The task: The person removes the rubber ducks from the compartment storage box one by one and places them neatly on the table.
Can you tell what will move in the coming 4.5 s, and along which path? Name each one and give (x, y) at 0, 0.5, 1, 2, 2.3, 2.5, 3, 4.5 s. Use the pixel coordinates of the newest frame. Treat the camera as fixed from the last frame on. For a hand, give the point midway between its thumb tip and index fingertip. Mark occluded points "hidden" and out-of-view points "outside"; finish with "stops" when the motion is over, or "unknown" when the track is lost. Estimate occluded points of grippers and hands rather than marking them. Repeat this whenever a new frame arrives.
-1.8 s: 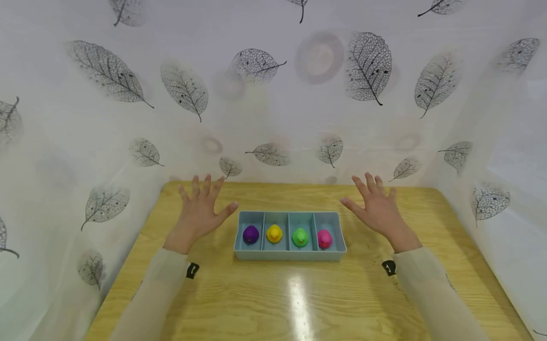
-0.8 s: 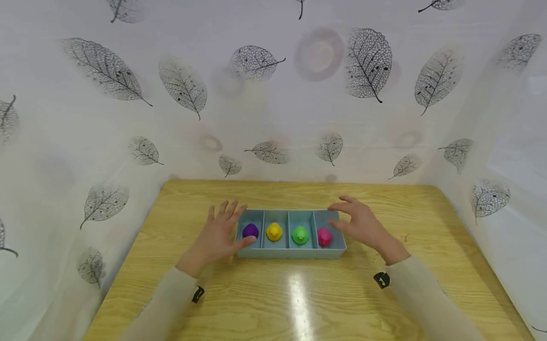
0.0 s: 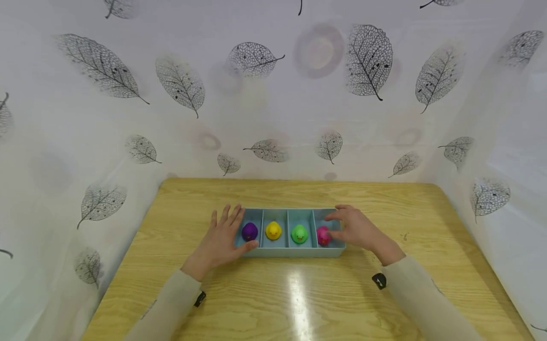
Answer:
pink rubber duck: (323, 235) (323, 235) (323, 235) (323, 234) (322, 234) (323, 233) (323, 228) (357, 207)
right hand: (326, 228) (328, 233) (328, 235) (324, 236) (323, 236) (323, 235) (324, 230) (356, 209)

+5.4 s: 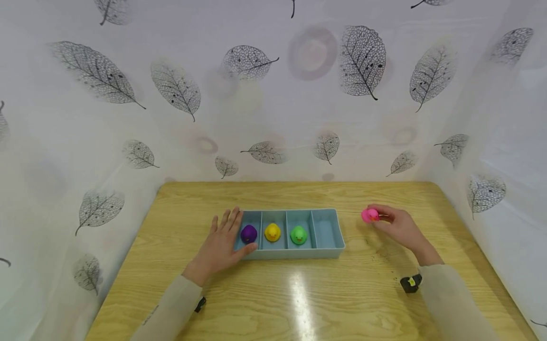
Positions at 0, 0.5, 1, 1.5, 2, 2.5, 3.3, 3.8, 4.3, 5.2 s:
pink rubber duck: (370, 215) (370, 222) (368, 224) stops
right hand: (369, 215) (368, 221) (367, 224) (366, 226) (366, 228) (366, 230) (350, 210) (328, 212) (315, 219) (304, 229)

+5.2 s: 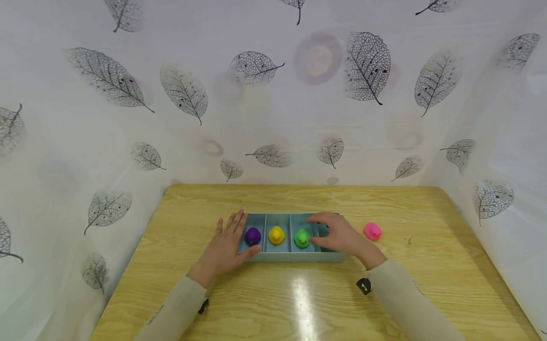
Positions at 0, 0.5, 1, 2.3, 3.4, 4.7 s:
green rubber duck: (302, 239) (302, 239) (302, 239) (302, 238) (302, 235) (331, 214)
right hand: (308, 232) (305, 235) (304, 236) (301, 239) (301, 237) (330, 214)

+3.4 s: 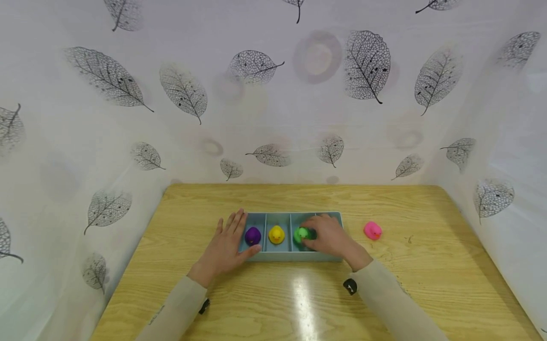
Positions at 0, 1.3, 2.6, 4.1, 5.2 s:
green rubber duck: (302, 235) (331, 213) (396, 218) (391, 228) (393, 230)
right hand: (302, 236) (330, 213) (398, 217) (390, 228) (397, 229)

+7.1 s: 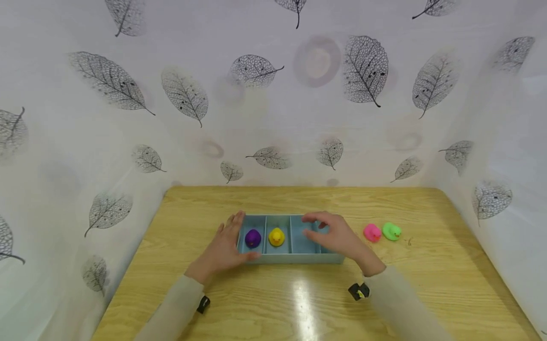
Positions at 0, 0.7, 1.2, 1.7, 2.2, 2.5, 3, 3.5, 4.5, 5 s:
yellow rubber duck: (276, 237) (276, 237) (276, 237) (276, 237) (276, 236) (276, 235) (276, 235) (281, 226) (293, 223) (311, 218)
right hand: (303, 227) (284, 235) (282, 234) (279, 236) (277, 239) (275, 237) (275, 236) (279, 228) (291, 225) (309, 220)

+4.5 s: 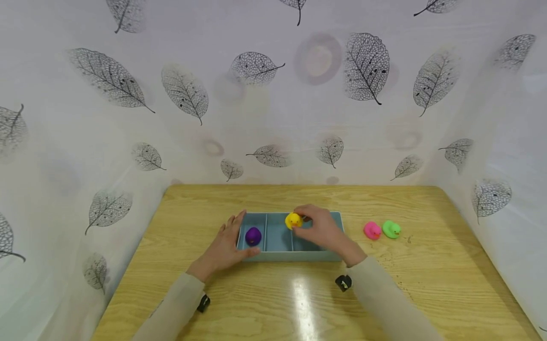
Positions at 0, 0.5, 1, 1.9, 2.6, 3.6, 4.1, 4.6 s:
yellow rubber duck: (293, 221) (311, 216) (344, 212) (394, 213) (411, 218) (410, 225) stops
right hand: (292, 223) (310, 218) (342, 212) (396, 213) (411, 217) (410, 225) (410, 226) (414, 219)

